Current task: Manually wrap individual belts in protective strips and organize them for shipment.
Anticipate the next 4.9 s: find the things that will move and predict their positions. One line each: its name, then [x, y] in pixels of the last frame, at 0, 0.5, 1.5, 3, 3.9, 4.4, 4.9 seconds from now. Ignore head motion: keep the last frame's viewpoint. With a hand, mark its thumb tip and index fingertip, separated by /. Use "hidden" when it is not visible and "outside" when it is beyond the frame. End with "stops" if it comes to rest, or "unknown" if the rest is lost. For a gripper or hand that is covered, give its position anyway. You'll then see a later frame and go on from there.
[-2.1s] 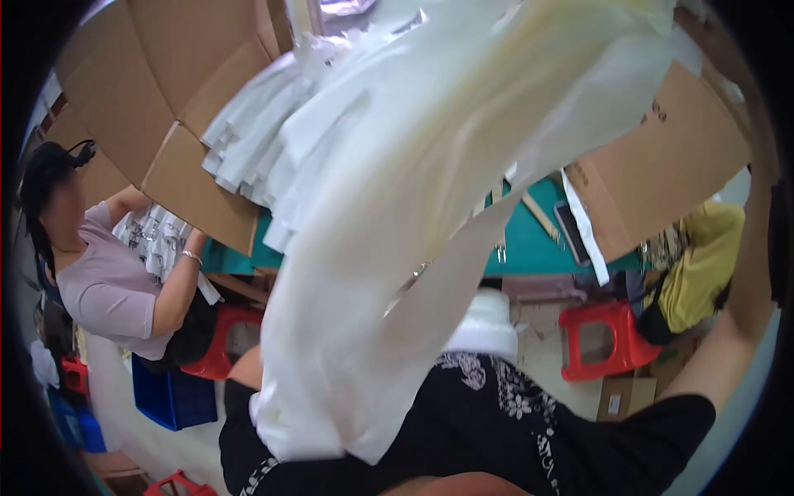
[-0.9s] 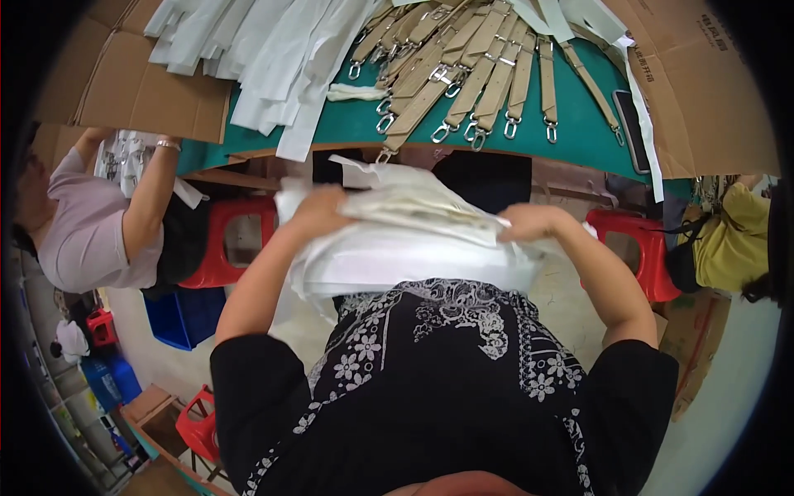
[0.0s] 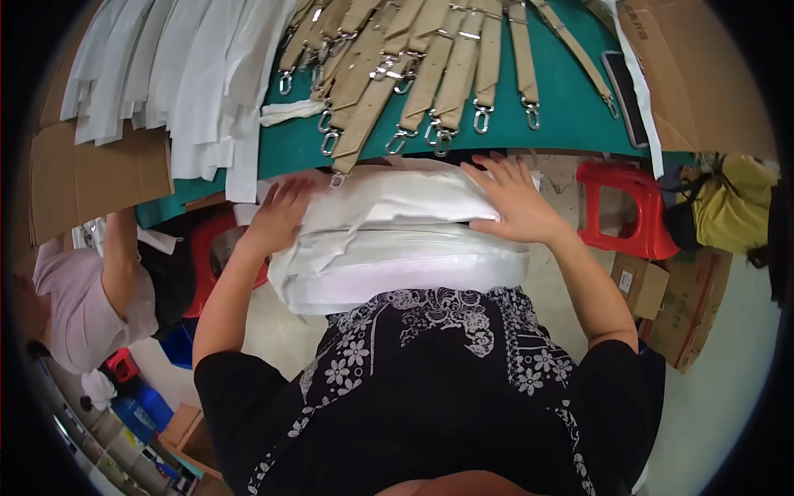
bundle of white sleeves: [403, 198] [450, 193] stops
white protective sleeve: hidden hidden [281, 280] [374, 224] [375, 247] stops
beige strap with metal clasps: hidden hidden hidden [500, 9] [511, 92] [504, 89] [498, 84]
left hand: [294, 223]/[311, 190] [317, 218]/[318, 196] [234, 280]/[234, 247] [405, 177]/[411, 166] [406, 201]/[407, 190] stops
right hand: [484, 217]/[470, 170] [496, 218]/[478, 196] [270, 295]/[242, 244] outside [522, 93]/[493, 86] [507, 88]/[483, 85] [504, 81]/[484, 88]

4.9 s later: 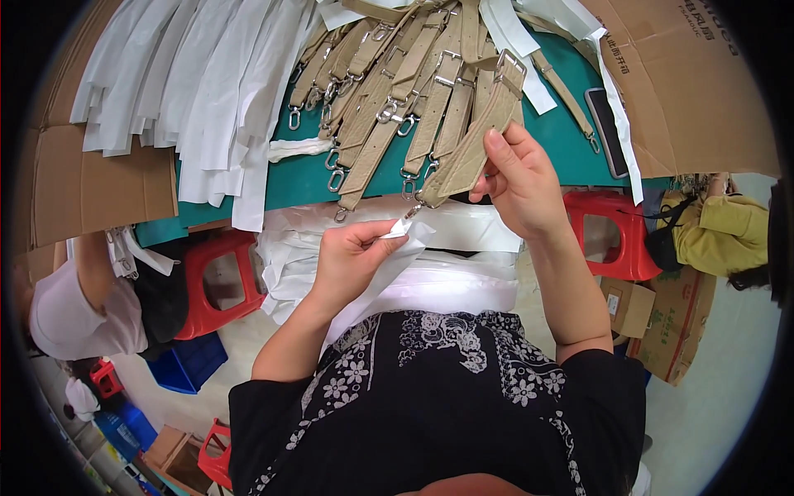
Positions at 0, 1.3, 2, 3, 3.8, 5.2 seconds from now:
white protective sleeve: [377, 278] [380, 269] [323, 261] [292, 280] [313, 269] [266, 224]
beige strap with metal clasps: [488, 130] [465, 122] [411, 81] [397, 78] [421, 80] [405, 69]
left hand: [400, 240]/[403, 223] [394, 232]/[395, 203] [344, 207]/[352, 208] [315, 206]/[329, 192] [334, 200]/[346, 193] [279, 176]/[285, 186]
right hand: [492, 128]/[474, 134] [440, 157]/[438, 153] [414, 130]/[406, 138] [353, 161]/[347, 144] [365, 131]/[366, 121] [353, 134]/[354, 135]

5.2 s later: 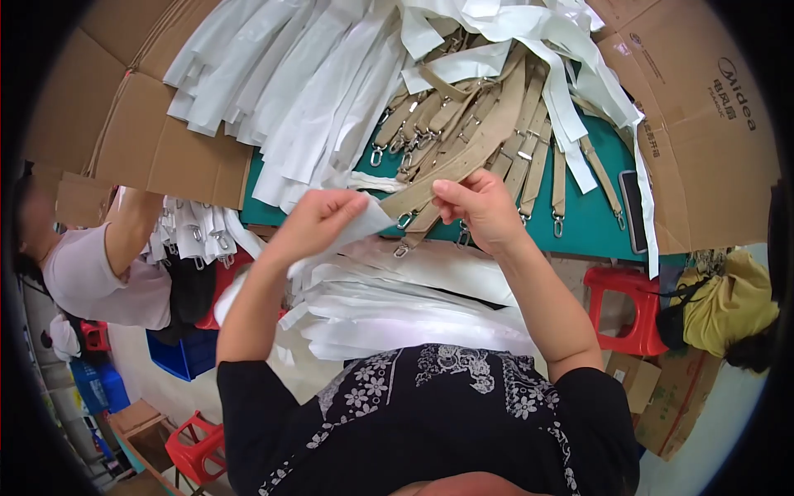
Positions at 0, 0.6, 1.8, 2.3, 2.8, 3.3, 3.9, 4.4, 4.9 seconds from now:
white protective sleeve: [341, 238] [376, 265] [353, 249] [363, 231] [281, 228] [328, 218] [359, 221] [372, 227] [325, 230]
beige strap with metal clasps: [486, 139] [470, 141] [504, 118] [544, 109] [359, 75] [429, 75] [430, 166] [423, 185] [343, 212]
left hand: [364, 200]/[364, 211] [393, 221]/[393, 227] [339, 226]/[347, 238] [351, 207]/[365, 207] [248, 196]/[273, 202] [310, 187]/[328, 186] [366, 183]/[372, 190] [375, 195]/[386, 193] [305, 187]/[313, 188]
right hand: [437, 182]/[435, 183] [421, 220]/[426, 221] [608, 29]/[586, 18] [669, 32]/[642, 5] outside [555, 6]/outside [448, 130]/[433, 119] [438, 154]/[448, 143] [330, 186]/[367, 163]

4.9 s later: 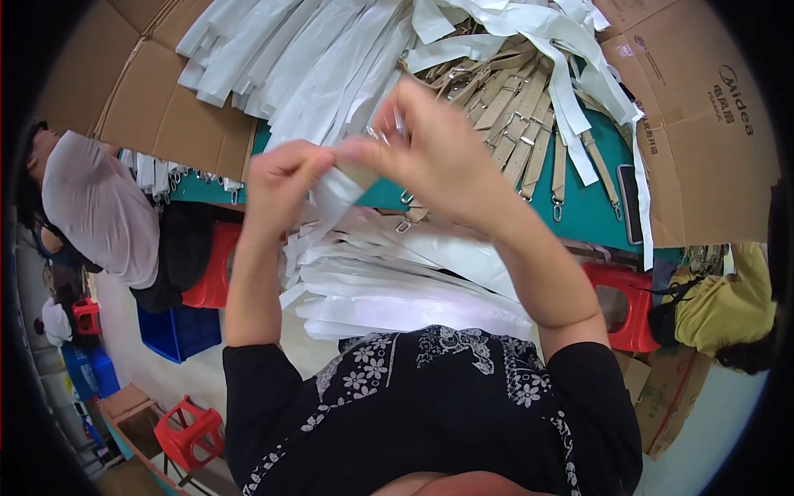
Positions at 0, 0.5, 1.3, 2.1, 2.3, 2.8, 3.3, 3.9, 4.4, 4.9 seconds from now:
white protective sleeve: [329, 205] [260, 162] [351, 200] [462, 326] [461, 323] [448, 309] stops
beige strap with metal clasps: [360, 171] [310, 105] [395, 166] hidden hidden hidden hidden hidden hidden hidden
white protective sleeve: hidden hidden hidden hidden hidden hidden [498, 259] [475, 258] [449, 249] [443, 237]
beige strap with metal clasps: hidden hidden hidden [543, 154] [543, 154] [543, 154] [543, 154] [545, 130] [531, 163] [533, 159]
left hand: [318, 153]/[326, 155] [252, 98]/[252, 103] [371, 164]/[367, 153] [370, 321]/[360, 307] [466, 290]/[464, 280] [413, 186]/[423, 170] [485, 255]/[491, 224] [475, 261]/[471, 258] [451, 259]/[439, 251] [443, 242]/[446, 227]
right hand: [350, 144]/[385, 127] [326, 90]/[336, 80] [391, 172]/[406, 165] [600, 336]/[597, 336] [579, 323]/[577, 325] [575, 290]/[575, 287] [524, 278]/[526, 273] [499, 152]/[518, 157] [546, 135]/[526, 142] [554, 149]/[527, 136]

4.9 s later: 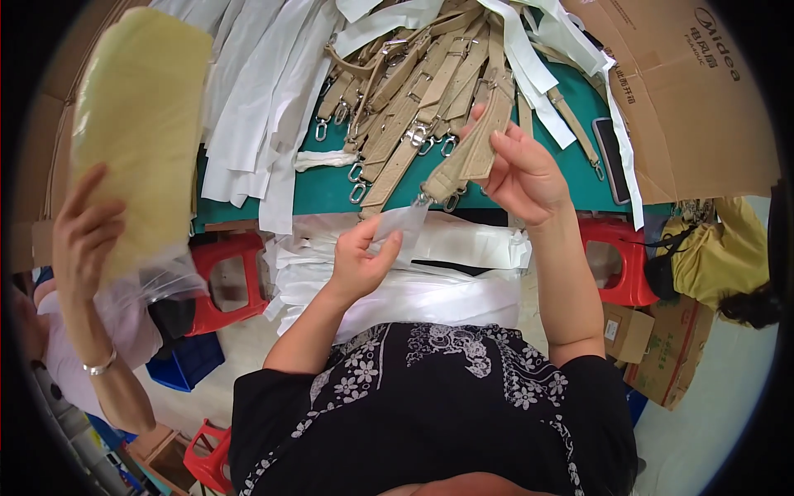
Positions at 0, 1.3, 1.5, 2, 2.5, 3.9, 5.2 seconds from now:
white protective sleeve: [399, 233] [406, 247] [419, 238] [414, 226] [383, 255] [389, 204] [404, 189]
beige strap with metal clasps: [484, 130] [475, 118] [483, 118] [467, 108] [453, 122] [490, 130] [474, 107]
left hand: [400, 238]/[401, 221] [403, 232]/[409, 223] [408, 223]/[418, 215] [402, 212]/[404, 210] [383, 208]/[392, 195] [386, 183]/[383, 182] [409, 166]/[406, 162]
right hand: [508, 115]/[472, 105] [445, 169]/[442, 152] [445, 171]/[440, 158] [466, 133]/[432, 148] [445, 161]/[420, 158] [462, 158]/[431, 154] [418, 179]/[405, 161]

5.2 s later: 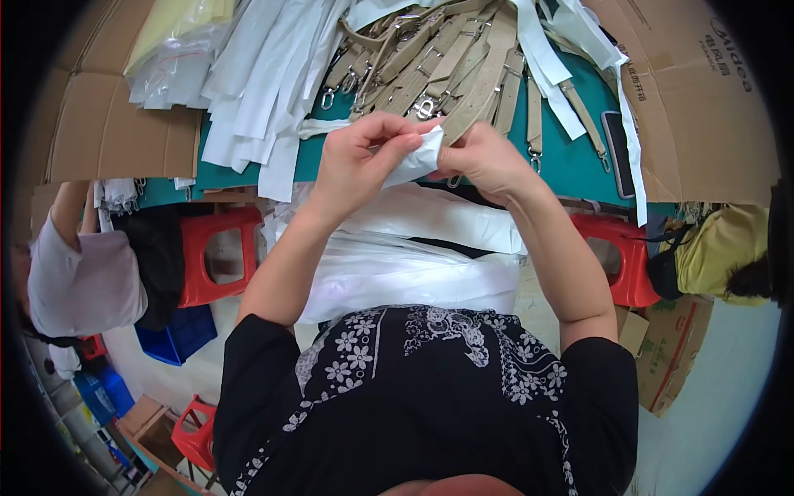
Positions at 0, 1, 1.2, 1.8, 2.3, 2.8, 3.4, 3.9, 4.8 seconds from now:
white protective sleeve: [409, 161] [175, 196] [255, 226] [321, 166] [309, 182] [341, 183] [392, 156] [376, 170] [387, 177]
beige strap with metal clasps: [484, 84] [368, 81] [439, 63] [461, 51] [436, 81] [444, 125] [524, 131] [470, 130] [419, 159]
left hand: [415, 138]/[412, 135] [152, 168]/[149, 169] [264, 151]/[265, 155] [317, 125]/[321, 131] [293, 155]/[288, 156] [335, 151]/[337, 154] [373, 139]/[367, 144] [366, 143]/[360, 145] [369, 152]/[364, 154]
right hand: [424, 152]/[411, 135] [439, 51]/[399, 41] [534, 9]/[492, 2] [499, 26]/[479, 18] [452, 64]/[444, 50] [470, 106]/[461, 85] [458, 129]/[460, 107] [519, 88]/[495, 73] [411, 157]/[399, 144]

